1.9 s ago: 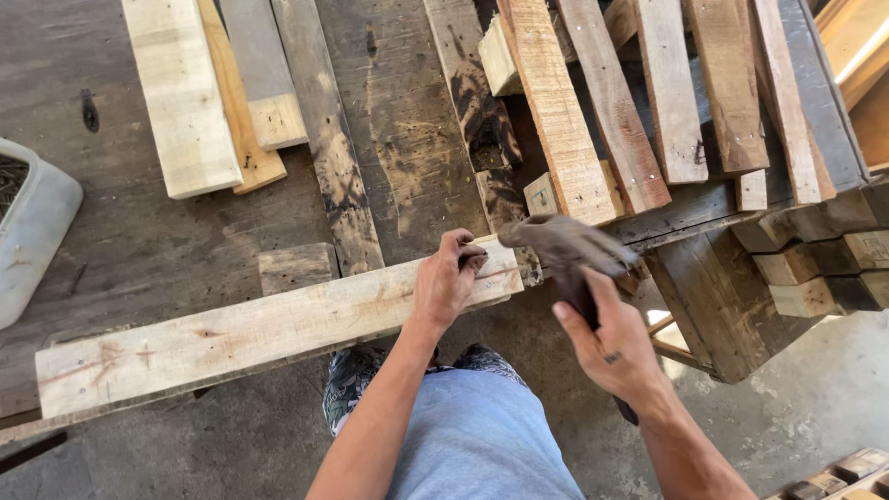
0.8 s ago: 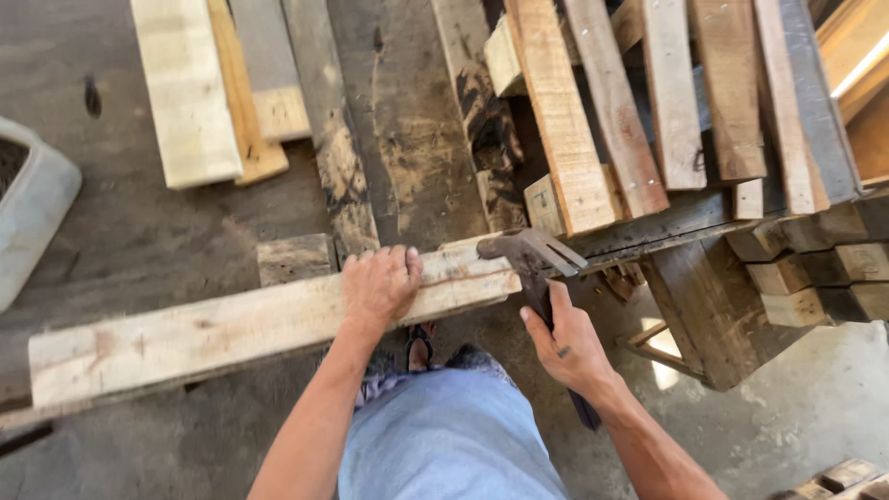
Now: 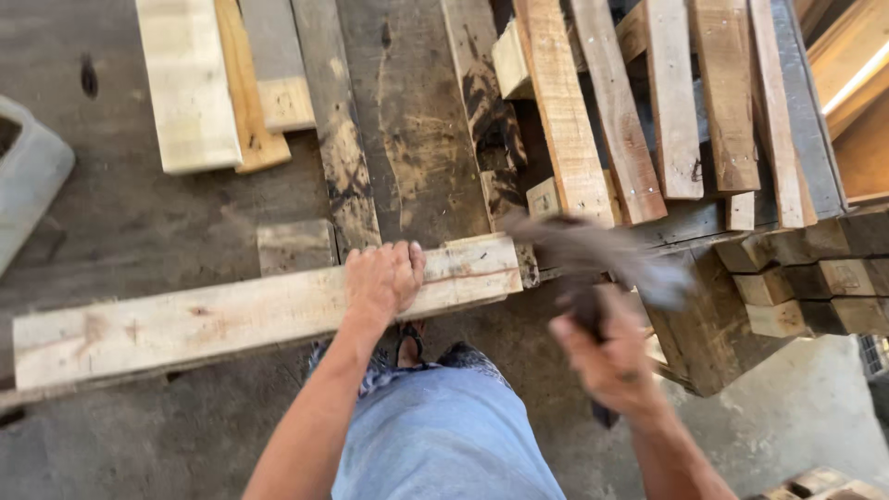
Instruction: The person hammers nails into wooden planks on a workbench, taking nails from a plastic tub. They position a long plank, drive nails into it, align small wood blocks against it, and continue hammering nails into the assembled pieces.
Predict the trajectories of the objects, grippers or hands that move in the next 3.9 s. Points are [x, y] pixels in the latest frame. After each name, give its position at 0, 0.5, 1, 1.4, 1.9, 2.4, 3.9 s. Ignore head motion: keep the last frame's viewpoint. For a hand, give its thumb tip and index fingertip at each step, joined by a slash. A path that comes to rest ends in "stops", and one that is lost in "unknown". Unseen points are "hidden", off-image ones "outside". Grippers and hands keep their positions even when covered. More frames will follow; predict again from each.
claw hammer: [583, 278] [553, 294] [529, 301] [704, 350] [530, 289] [540, 297] [529, 304]
long pale wooden plank: [272, 310] [268, 310] [262, 312] [267, 312] [260, 313] [261, 312] [302, 304]
left hand: [415, 246]/[403, 266] [416, 244]/[405, 263] [415, 244]/[405, 264] [416, 246]/[405, 267] [414, 244]/[405, 267] [416, 243]/[408, 266] [344, 278]/[334, 268]
right hand: [571, 335]/[577, 323] [533, 330]/[549, 326] [515, 324]/[528, 319] [831, 433]/[820, 385] [520, 327]/[531, 325] [522, 322]/[534, 324] [500, 330]/[511, 335]

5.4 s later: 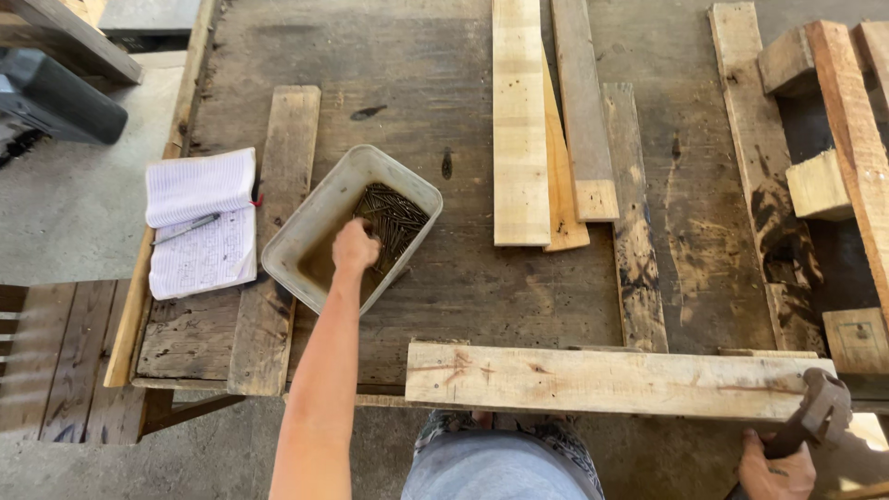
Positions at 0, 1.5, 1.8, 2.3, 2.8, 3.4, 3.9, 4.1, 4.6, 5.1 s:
claw hammer: [803, 424] [767, 415] [764, 417] [773, 410] [765, 457] [680, 412] [697, 413] [705, 413] [726, 414] outside
long pale wooden plank: [618, 382] [618, 382] [618, 382] [618, 382] [618, 382] [618, 382] [618, 382] [618, 382] [606, 380] [589, 373]
steel nail: hidden [464, 309] [550, 364] [592, 369] [585, 370] [594, 376] [608, 364] [622, 366] [617, 371] [613, 376]
left hand: [380, 238]/[370, 218] [492, 312]/[491, 302] [570, 375]/[571, 361] [605, 374]/[604, 367] [606, 376]/[605, 368] [615, 379]/[618, 372] [640, 374]/[640, 358] [632, 372]/[642, 349] [573, 323]/[555, 329] [564, 326]/[548, 335]
right hand: [750, 424]/[761, 436] [734, 428]/[742, 429] [733, 426]/[744, 432] [746, 421]/[761, 423] [740, 492]/[747, 465] [680, 456]/[698, 434] unknown

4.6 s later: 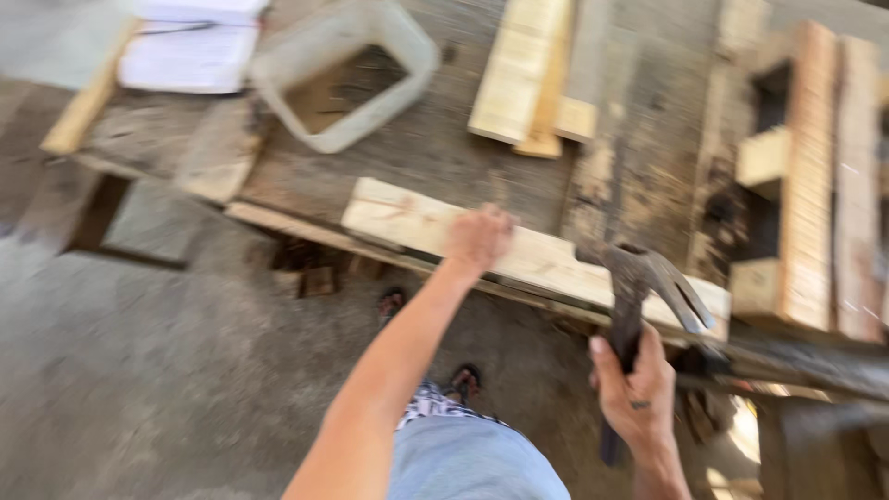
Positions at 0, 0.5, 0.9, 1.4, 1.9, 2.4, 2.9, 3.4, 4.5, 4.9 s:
claw hammer: [628, 303] [746, 312] [592, 312] [619, 314] [611, 377] [562, 338] [570, 337] [577, 336] [586, 372] [533, 377]
left hand: [521, 214]/[503, 223] [512, 219]/[496, 229] [512, 216]/[497, 228] [512, 214]/[496, 226] [552, 237]/[529, 230] [554, 242]/[530, 232] [554, 242]/[528, 233] [556, 242]/[529, 230] stops
right hand: [599, 342]/[615, 341] [678, 367]/[695, 347] [580, 340]/[598, 340] [597, 330]/[603, 335] [593, 394]/[588, 389] [549, 341]/[546, 340] [554, 339]/[552, 337] [560, 339]/[558, 339] [568, 384]/[565, 379] [529, 407]/[541, 386]

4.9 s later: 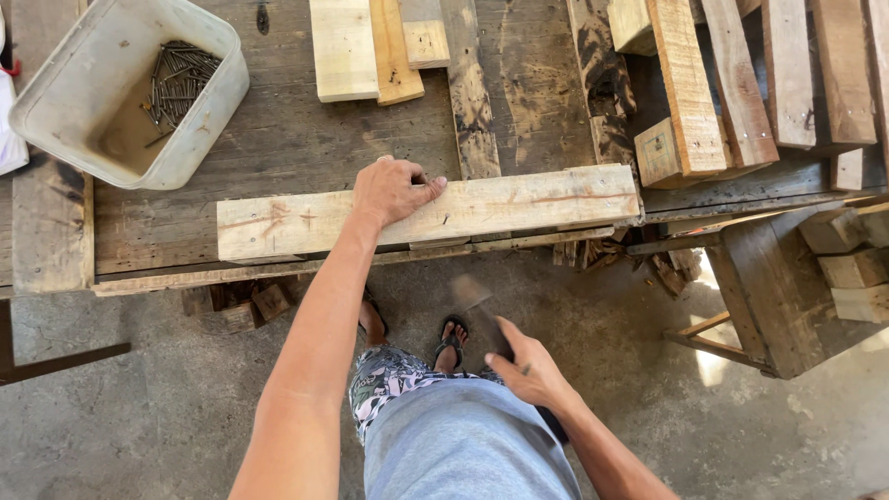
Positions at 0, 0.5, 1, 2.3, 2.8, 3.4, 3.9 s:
claw hammer: [486, 322] [403, 292] [506, 314] [568, 330] [636, 186] stops
long pale wooden plank: [433, 212] [439, 212] [434, 212] [418, 223] [413, 224] [437, 223] [443, 221]
right hand: [491, 351]/[497, 327] [433, 327]/[420, 285] [497, 356]/[505, 320] [555, 357]/[565, 336] [626, 208]/[646, 185] [615, 222]/[644, 196] [617, 218]/[647, 191]

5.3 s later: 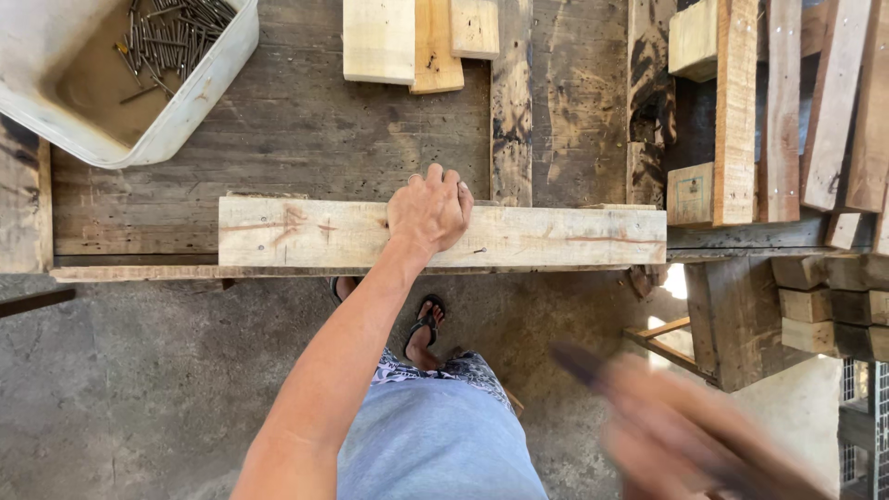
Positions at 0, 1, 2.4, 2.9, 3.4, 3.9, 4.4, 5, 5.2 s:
claw hammer: [681, 437] [546, 297] [523, 282] [530, 283] [523, 280] [527, 280] [590, 264] [604, 251] [865, 465]
steel nail: hidden hidden [430, 170] [417, 218] [455, 207] [462, 214] [471, 216] stops
left hand: [463, 188]/[448, 192] [467, 186]/[451, 192] [441, 147]/[437, 141] [429, 213]/[423, 194] [463, 202]/[465, 195] [466, 206]/[468, 200] [479, 209]/[475, 202] [430, 187]/[427, 170] [409, 184]/[394, 202]
right hand: [641, 383]/[662, 363] [532, 337]/[546, 332] [497, 319]/[506, 314] [505, 315]/[506, 309] [499, 313]/[499, 305] [503, 314]/[502, 304] [554, 306]/[566, 288] [575, 299]/[587, 287] [796, 436]/[829, 403]

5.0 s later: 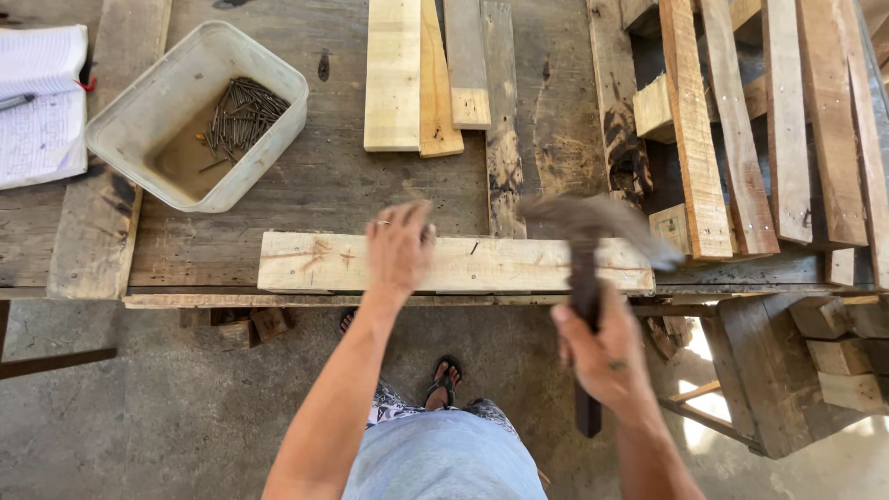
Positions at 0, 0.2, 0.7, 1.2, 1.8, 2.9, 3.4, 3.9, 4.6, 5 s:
claw hammer: [583, 267] [786, 386] [630, 253] [510, 307] [525, 311] [678, 334] [659, 299] [527, 318] [507, 324] [504, 331]
left hand: [436, 227]/[434, 215] [419, 228]/[407, 245] [419, 227]/[407, 253] [420, 226]/[410, 254] [424, 229]/[413, 258] [424, 223]/[413, 258] [423, 222]/[412, 253] [422, 219]/[411, 250] [430, 225]/[408, 236] [431, 249]/[398, 241]
right hand: [562, 310]/[573, 301] [729, 371]/[751, 341] [594, 319]/[601, 314] [504, 345]/[515, 342] [511, 345]/[521, 344] [647, 364]/[656, 360] [595, 340]/[600, 340] [506, 359]/[516, 366] [504, 355]/[509, 345] [503, 354]/[502, 335]

